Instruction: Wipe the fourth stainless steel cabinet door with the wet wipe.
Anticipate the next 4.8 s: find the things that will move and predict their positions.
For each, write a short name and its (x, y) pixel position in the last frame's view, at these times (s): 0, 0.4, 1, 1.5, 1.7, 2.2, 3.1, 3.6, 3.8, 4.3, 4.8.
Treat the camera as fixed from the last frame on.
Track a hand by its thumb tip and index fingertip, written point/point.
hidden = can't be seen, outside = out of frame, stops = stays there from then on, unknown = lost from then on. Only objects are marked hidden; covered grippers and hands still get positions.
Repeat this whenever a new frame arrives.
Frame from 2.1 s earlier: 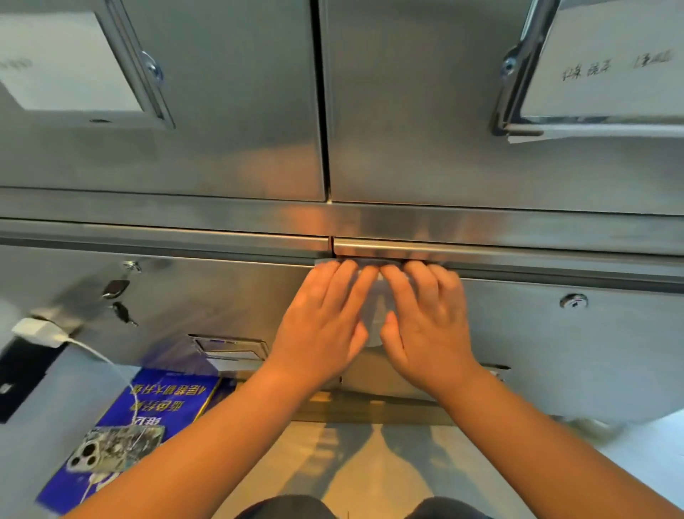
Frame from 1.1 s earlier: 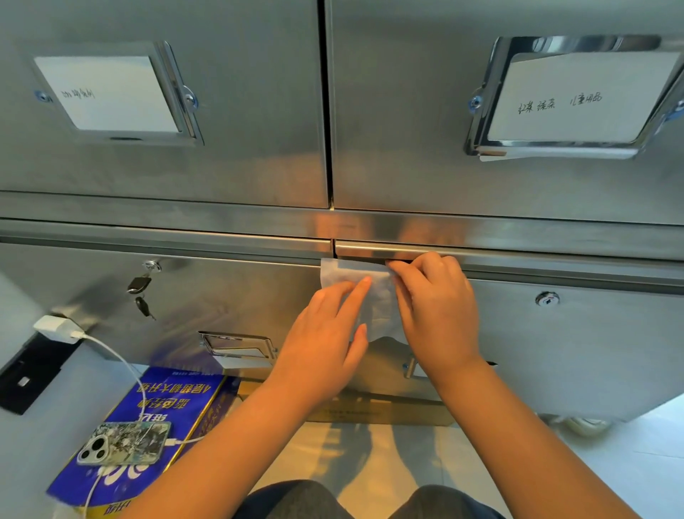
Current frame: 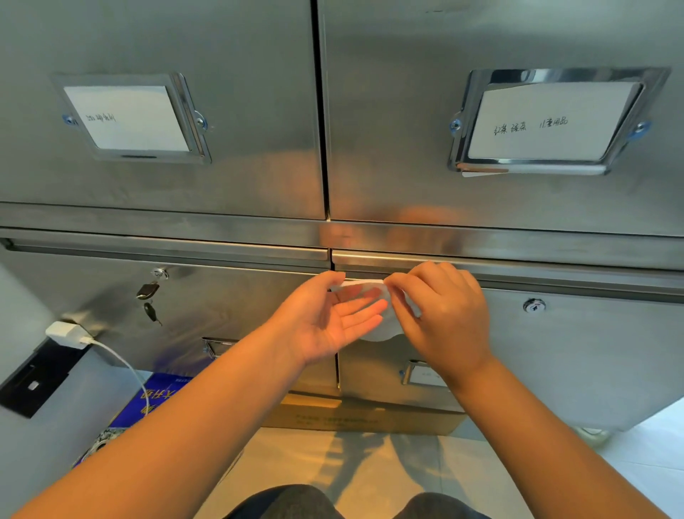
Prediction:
white wet wipe: (376, 306) (379, 302) (376, 301) (401, 301) (465, 305) outside (418, 298) (387, 295) (459, 302) outside outside
left hand: (351, 276)/(370, 289) (348, 277)/(355, 277) (327, 265)/(351, 269) (335, 265)/(368, 271) (400, 262)/(428, 274) (650, 280)/(683, 288) (355, 270)/(385, 273) (328, 267)/(354, 265) (399, 268)/(422, 268) (652, 281)/(675, 277) (631, 280)/(651, 281)
right hand: (393, 282)/(393, 277) (418, 287)/(389, 305) (415, 274)/(407, 269) (454, 289)/(434, 275) (524, 292)/(501, 273) outside (471, 280)/(460, 252) (442, 283)/(426, 260) (520, 291)/(496, 271) outside outside

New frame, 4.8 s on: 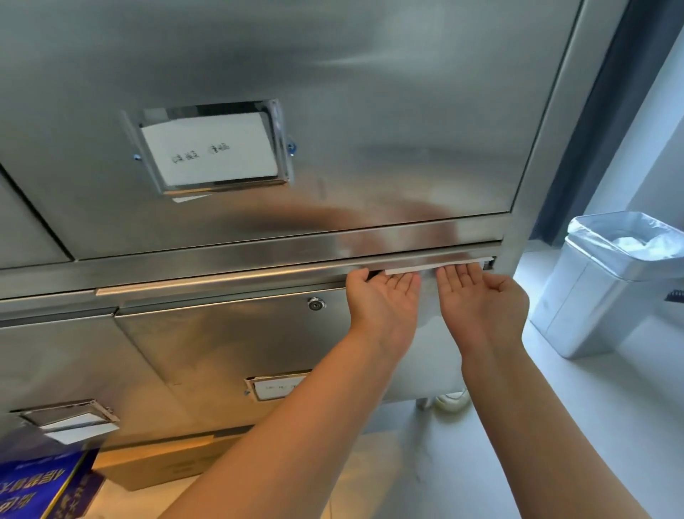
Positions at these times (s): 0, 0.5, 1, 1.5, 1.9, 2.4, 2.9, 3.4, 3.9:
white wet wipe: (431, 287) (239, 315) (158, 325) (162, 327) (75, 354) (43, 349) (46, 342) outside outside
left hand: (372, 265)/(400, 262) (181, 293)/(218, 284) (108, 303)/(121, 293) (113, 310)/(128, 305) (26, 361)/(31, 358) outside/(5, 314) (41, 355)/(35, 313) outside outside
right hand: (471, 275)/(457, 250) (274, 295)/(272, 267) (201, 294)/(203, 283) (199, 297)/(198, 291) (120, 331)/(111, 330) (72, 324)/(65, 302) (56, 366)/(44, 312) outside outside

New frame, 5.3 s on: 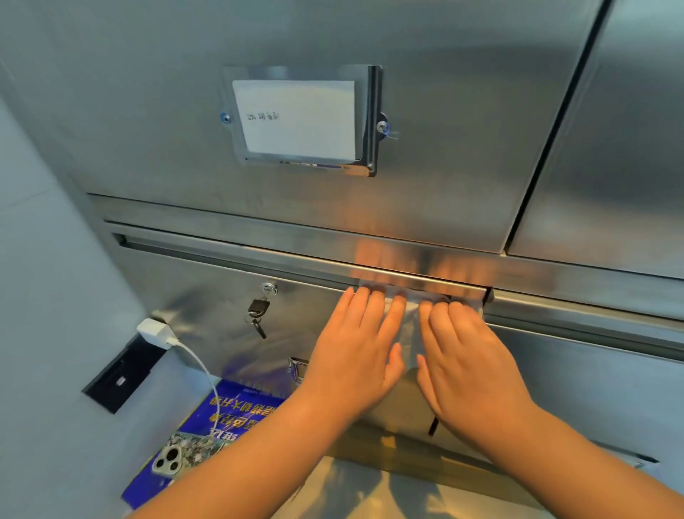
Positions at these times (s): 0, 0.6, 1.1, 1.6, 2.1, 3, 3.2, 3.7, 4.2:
white wet wipe: (410, 323) (195, 274) (150, 275) (285, 293) (412, 332) (414, 339) (414, 340) (411, 340) (408, 339)
left hand: (390, 346)/(385, 304) (183, 284)/(190, 267) (140, 270)/(146, 244) (264, 302)/(278, 278) (390, 336)/(395, 297) (374, 346)/(385, 305) (376, 350)/(386, 305) (375, 351)/(385, 306) (376, 343)/(387, 309)
right hand: (418, 342)/(435, 306) (185, 294)/(201, 264) (143, 283)/(156, 257) (288, 319)/(298, 279) (436, 351)/(440, 310) (431, 332)/(435, 302) (430, 326)/(434, 304) (431, 317)/(432, 306) (428, 311)/(429, 309)

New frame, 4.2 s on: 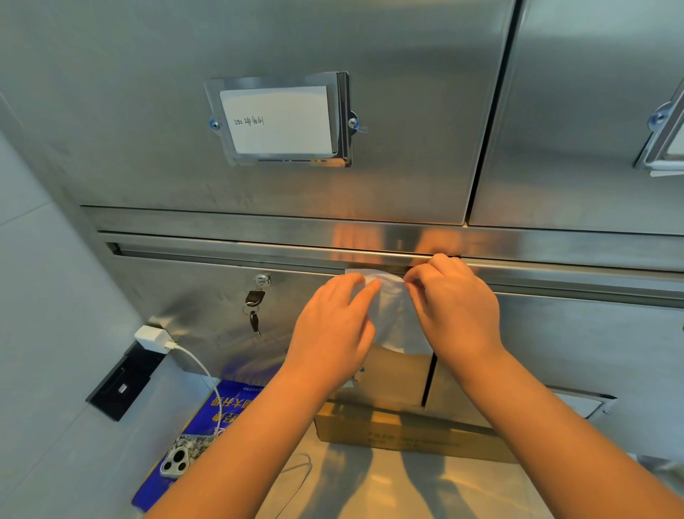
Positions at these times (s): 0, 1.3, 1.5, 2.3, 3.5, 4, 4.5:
white wet wipe: (393, 310) (405, 302) (398, 301) (400, 304) (404, 295) (380, 290) (208, 271)
left hand: (366, 317)/(372, 286) (370, 274)/(387, 276) (369, 272)/(381, 275) (362, 269)/(382, 267) (379, 271)/(382, 264) (312, 249)/(354, 252) (144, 243)/(199, 237)
right hand: (409, 285)/(409, 282) (438, 287)/(403, 308) (453, 272)/(418, 289) (445, 274)/(431, 266) (449, 274)/(440, 268) (423, 280)/(416, 255) (240, 265)/(230, 241)

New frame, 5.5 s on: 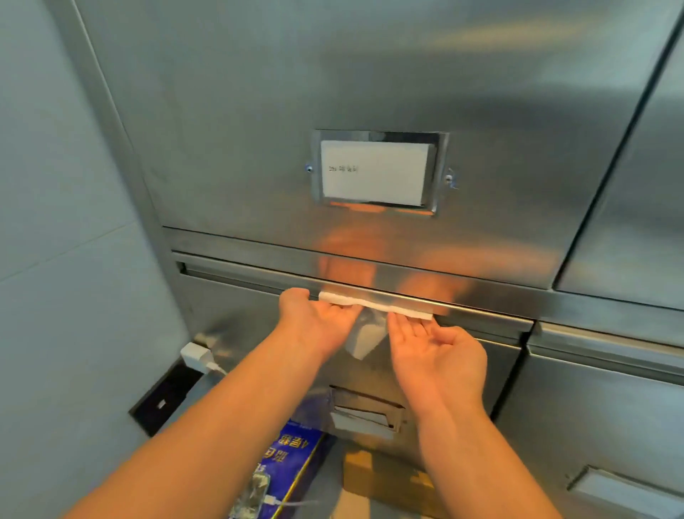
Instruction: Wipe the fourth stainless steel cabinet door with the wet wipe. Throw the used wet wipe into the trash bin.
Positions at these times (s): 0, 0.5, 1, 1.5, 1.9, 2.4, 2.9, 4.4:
white wet wipe: (371, 324) (464, 350) (324, 312) (210, 288) (258, 302) (407, 334) (463, 351) outside
left hand: (312, 285)/(348, 282) (403, 299)/(438, 296) (261, 274)/(302, 278) (153, 258)/(198, 257) (202, 265)/(243, 261) (344, 288)/(380, 283) (426, 306)/(443, 301) outside
right hand: (420, 325)/(415, 294) (522, 350)/(514, 328) (351, 314)/(352, 288) (226, 289)/(219, 266) (282, 296)/(276, 274) (460, 334)/(457, 309) (527, 335)/(520, 328) outside

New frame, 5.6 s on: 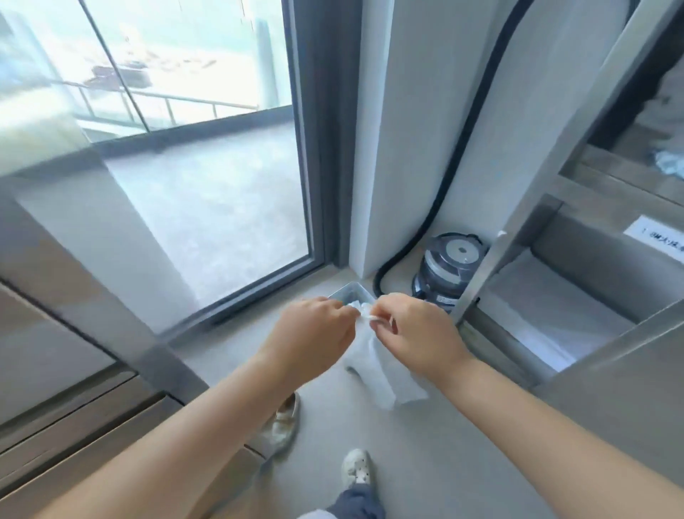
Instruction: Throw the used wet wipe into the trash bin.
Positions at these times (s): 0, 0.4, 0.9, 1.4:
white wet wipe: (376, 358) (407, 235) (367, 240) (351, 291)
left hand: (345, 316)/(343, 325) (395, 217)/(397, 223) (368, 248)/(362, 232) (351, 306)/(344, 293)
right hand: (373, 318)/(377, 325) (409, 217)/(399, 217) (378, 231)/(364, 234) (365, 291)/(354, 294)

